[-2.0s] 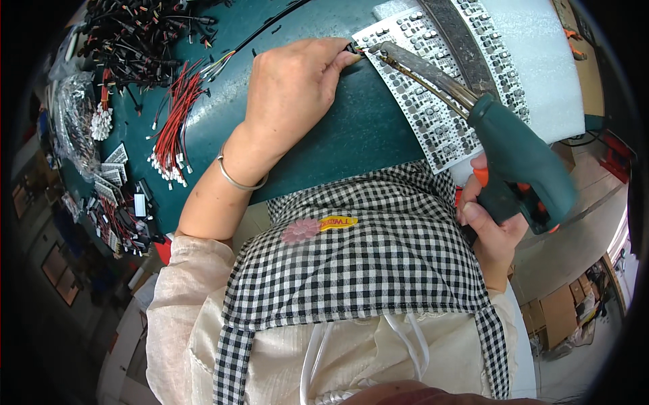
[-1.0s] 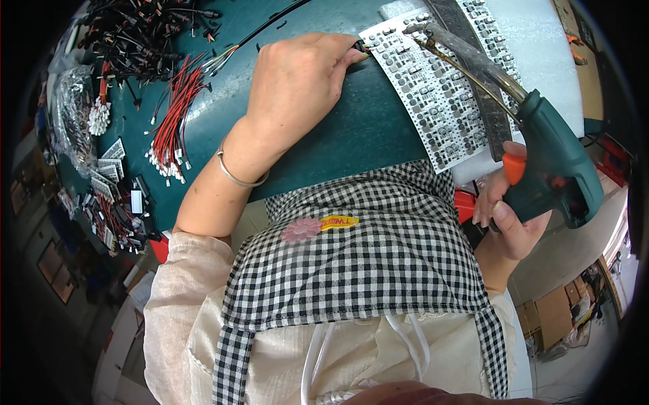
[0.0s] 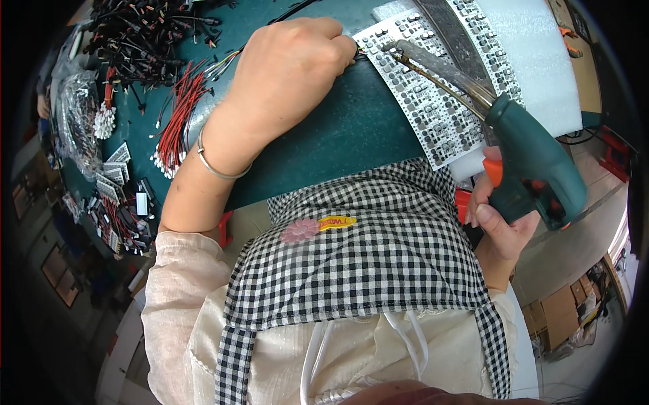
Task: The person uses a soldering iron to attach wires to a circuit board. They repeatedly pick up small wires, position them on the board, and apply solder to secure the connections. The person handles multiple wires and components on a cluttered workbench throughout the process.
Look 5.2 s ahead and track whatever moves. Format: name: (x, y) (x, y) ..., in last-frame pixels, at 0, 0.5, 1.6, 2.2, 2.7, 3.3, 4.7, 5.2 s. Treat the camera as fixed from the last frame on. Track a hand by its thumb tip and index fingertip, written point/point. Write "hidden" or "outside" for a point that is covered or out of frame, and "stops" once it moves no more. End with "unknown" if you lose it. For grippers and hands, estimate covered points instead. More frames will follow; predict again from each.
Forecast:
green soldering gun: (515, 134) (491, 130) (541, 123) (559, 118) (565, 126) (552, 131) (521, 89) (525, 100)
short black connector cable: (357, 55) (358, 56) hidden (308, 56) stops
short black connector cable: hidden hidden hidden hidden (250, 118) (308, 103) (416, 142) (415, 134)
left hand: (334, 56)/(328, 57) (337, 56)/(344, 48) (341, 64)/(342, 54) (200, 27)/(204, 15) (229, 122)/(233, 108) (323, 107)/(316, 88) (416, 147)/(412, 134) (417, 142)/(411, 127)
right hand: (482, 201)/(503, 143) (457, 195)/(471, 156) (498, 197)/(507, 127) (518, 192)/(526, 123) (518, 195)/(527, 128) (502, 198)/(514, 126) (433, 162)/(466, 101) (439, 156)/(458, 115)

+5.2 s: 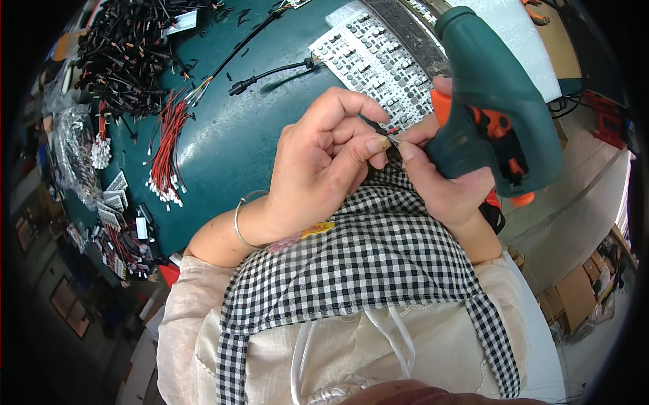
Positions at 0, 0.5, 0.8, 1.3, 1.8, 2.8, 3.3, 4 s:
green soldering gun: (485, 73) (485, 61) (476, 57) (482, 65) (466, 62) (444, 68) (456, 45) (527, 127)
short black connector cable: (379, 130) (392, 143) (391, 145) (384, 140) (382, 146) (363, 152) (378, 166) (318, 73)
left hand: (378, 136)/(370, 122) (385, 142)/(376, 133) (388, 141)/(379, 135) (375, 121)/(374, 120) (376, 148)/(379, 139) (372, 163)/(372, 142) (371, 176)/(376, 148) (320, 81)/(316, 69)
right hand: (408, 147)/(416, 102) (405, 144)/(433, 75) (402, 148)/(427, 74) (397, 148)/(428, 75) (400, 136)/(413, 91) (400, 141)/(399, 126) (404, 134)/(420, 70) (492, 198)/(502, 131)

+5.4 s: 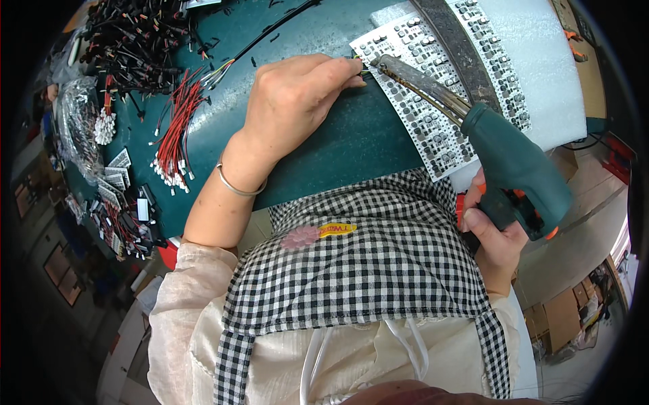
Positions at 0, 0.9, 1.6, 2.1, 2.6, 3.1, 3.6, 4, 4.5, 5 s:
green soldering gun: (497, 145) (539, 146) (536, 166) (520, 163) (501, 158) (527, 161) (537, 167) (538, 175) (527, 178) (520, 175)
short black connector cable: (361, 72) (361, 73) (359, 67) (357, 72) (358, 71) (358, 72) (358, 71) (339, 87) (347, 81) (349, 78)
left hand: (347, 79)/(356, 66) (349, 80)/(355, 67) (353, 69)/(351, 63) (364, 77)/(354, 69) (355, 75)/(353, 68) (357, 77)/(355, 69) (356, 74)/(355, 66) (364, 77)/(358, 66) (371, 79)/(359, 63) (371, 77)/(361, 62)
right hand: (464, 213)/(478, 184) (499, 208)/(513, 148) (489, 228)/(507, 167) (475, 229)/(486, 175) (460, 218)/(481, 174) (478, 217)/(495, 170) (491, 227)/(510, 169) (489, 231)/(507, 174) (481, 233)/(499, 180) (473, 234)/(485, 181)

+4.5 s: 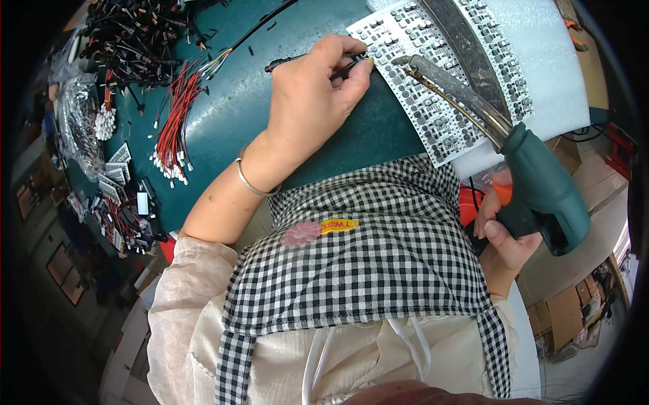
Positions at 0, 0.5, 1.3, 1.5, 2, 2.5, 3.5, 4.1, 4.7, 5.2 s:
green soldering gun: (531, 164) (525, 162) (505, 149) (515, 149) (544, 152) (539, 155) (522, 155) (517, 156) (500, 150) (506, 150)
left hand: (369, 65)/(357, 49) (369, 63)/(359, 49) (367, 60)/(362, 52) (366, 60)/(364, 52) (360, 60)/(362, 46) (350, 66)/(356, 48) (345, 71)/(372, 64) (343, 72)/(374, 65) (348, 71)/(374, 63) (350, 71)/(375, 65)
right hand: (486, 221)/(503, 167) (478, 223)/(489, 168) (463, 211)/(481, 171) (468, 211)/(486, 172) (496, 211)/(512, 150) (491, 216)/(507, 156) (478, 220)/(494, 167) (476, 222)/(494, 165) (464, 212)/(480, 177) (466, 213)/(489, 171)

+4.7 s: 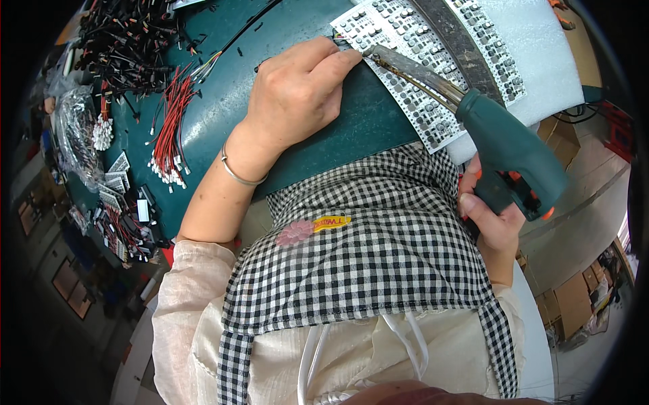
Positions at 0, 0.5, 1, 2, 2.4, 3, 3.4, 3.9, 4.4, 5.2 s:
green soldering gun: (494, 132) (500, 131) (496, 129) (544, 131) (563, 88) (537, 82) (544, 83) (521, 47) (526, 55) (516, 50)
short black connector cable: hidden hidden hidden hidden hidden outside outside (414, 130) (413, 142) (409, 141)
left hand: (336, 65)/(360, 54) (337, 65)/(360, 56) (339, 67)/(358, 57) (342, 78)/(358, 57) (303, 85)/(316, 66) outside outside (401, 130)/(419, 117) (406, 135)/(429, 134) (406, 145)/(420, 138)
right hand: (463, 197)/(476, 160) (465, 198)/(485, 154) (461, 201)/(480, 149) (495, 200)/(506, 130) (513, 157)/(544, 96) (490, 163)/(516, 100) (486, 154)/(513, 89) (439, 117)/(469, 54) (441, 123)/(476, 57) (427, 143)/(459, 74)

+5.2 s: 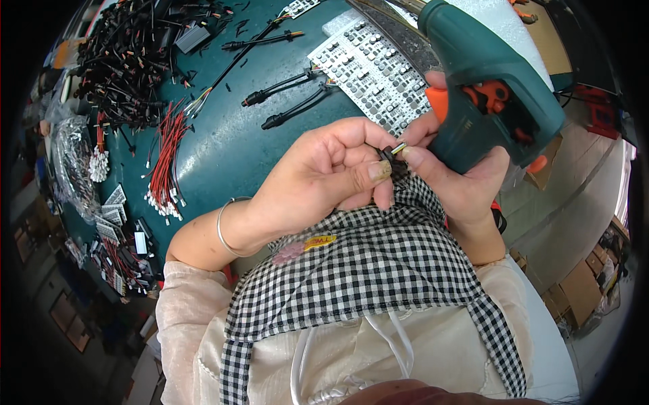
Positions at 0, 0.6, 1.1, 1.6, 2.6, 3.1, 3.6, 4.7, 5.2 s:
short black connector cable: (388, 157) (389, 157) (382, 153) (382, 152) (380, 150) (358, 146) (361, 149) (367, 136) (389, 140)
left hand: (385, 161)/(398, 153) (386, 161)/(400, 158) (378, 157)/(388, 143) (378, 162)/(389, 143) (376, 154)/(381, 135) (369, 147)/(367, 125) (372, 151)/(372, 130) (380, 140)/(371, 122) (378, 153)/(373, 136)
right hand: (405, 158)/(427, 88) (402, 156)/(415, 93) (395, 159)/(414, 88) (402, 151)/(425, 82) (405, 146)/(424, 75) (402, 151)/(423, 82) (412, 148)/(427, 97) (398, 137)/(430, 78) (402, 146)/(429, 82)

